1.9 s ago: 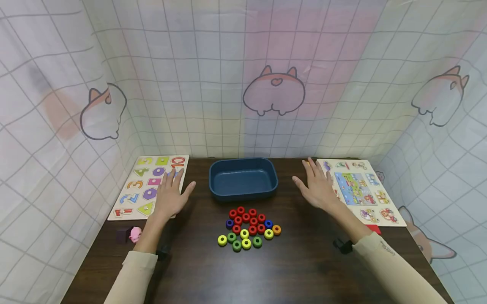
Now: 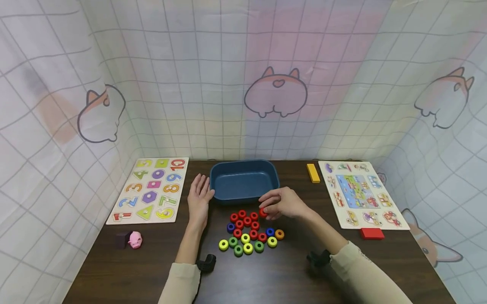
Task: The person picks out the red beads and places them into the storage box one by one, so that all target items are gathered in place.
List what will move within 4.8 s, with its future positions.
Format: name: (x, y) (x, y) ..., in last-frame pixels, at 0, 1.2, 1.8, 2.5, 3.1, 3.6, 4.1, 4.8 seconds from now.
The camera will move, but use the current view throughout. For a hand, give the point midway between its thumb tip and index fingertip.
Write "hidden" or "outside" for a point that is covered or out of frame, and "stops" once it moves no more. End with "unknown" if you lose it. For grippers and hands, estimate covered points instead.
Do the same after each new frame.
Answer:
red bead: (263, 213) (223, 178) (220, 181) stops
red bead: (255, 225) (255, 225) (255, 225) (255, 225) (255, 226) (242, 191) (230, 178) (227, 181)
right hand: (261, 203) (223, 172) (224, 171) (250, 214) (251, 220) (240, 184) (229, 173) (232, 174)

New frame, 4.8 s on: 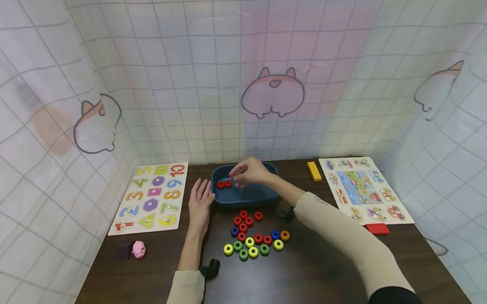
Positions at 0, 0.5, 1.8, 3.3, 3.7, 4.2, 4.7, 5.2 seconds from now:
red bead: (258, 239) (258, 239) (237, 180) stops
red bead: (249, 221) (249, 221) (249, 221) (248, 221) (249, 226) (244, 193) (243, 180) (242, 182)
right hand: (233, 177) (254, 224) (236, 176) (248, 216) (246, 221) (241, 187) (241, 176) (241, 174)

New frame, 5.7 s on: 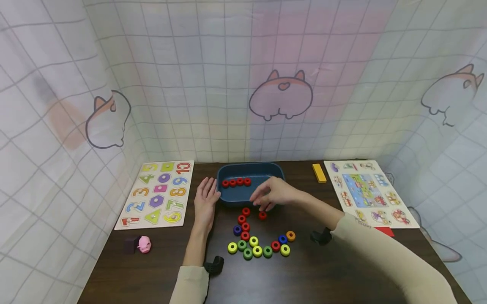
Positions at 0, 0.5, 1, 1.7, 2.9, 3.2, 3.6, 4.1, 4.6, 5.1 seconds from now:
red bead: (275, 246) (277, 250) (276, 254) (265, 194) (254, 180) stops
red bead: (263, 215) (263, 215) (263, 215) (263, 215) (263, 215) (263, 215) (262, 221) (253, 205) (230, 189) (225, 192)
right hand: (254, 199) (269, 238) (272, 246) (262, 188) (258, 188) (262, 210) (259, 214) (250, 200) (228, 185) (225, 185)

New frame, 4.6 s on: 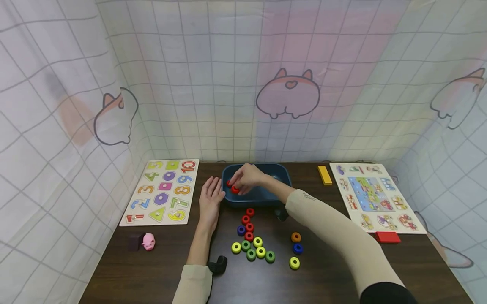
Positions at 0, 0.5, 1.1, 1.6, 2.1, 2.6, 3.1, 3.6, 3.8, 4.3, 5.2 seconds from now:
red bead: (250, 227) (250, 227) (250, 227) (253, 229) (242, 194) stops
red bead: (249, 236) (249, 236) (249, 236) (249, 236) (249, 236) (249, 236) (249, 236) (249, 239) (248, 239) (245, 209) (247, 189)
right hand: (233, 184) (230, 185) (244, 219) (249, 222) (240, 188) (238, 186) (238, 202) (245, 233) (244, 233) (242, 201) (247, 184)

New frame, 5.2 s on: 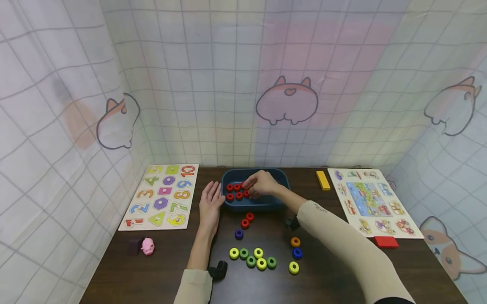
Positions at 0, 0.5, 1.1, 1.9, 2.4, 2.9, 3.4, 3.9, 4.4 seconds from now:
red bead: (245, 224) (245, 224) (247, 229) (253, 193) stops
red bead: (250, 217) (250, 217) (250, 217) (250, 217) (250, 217) (250, 217) (256, 218) (262, 219) (268, 220)
right hand: (246, 189) (241, 206) (243, 224) (250, 188) (253, 189) (249, 199) (249, 220) (253, 218) (263, 217)

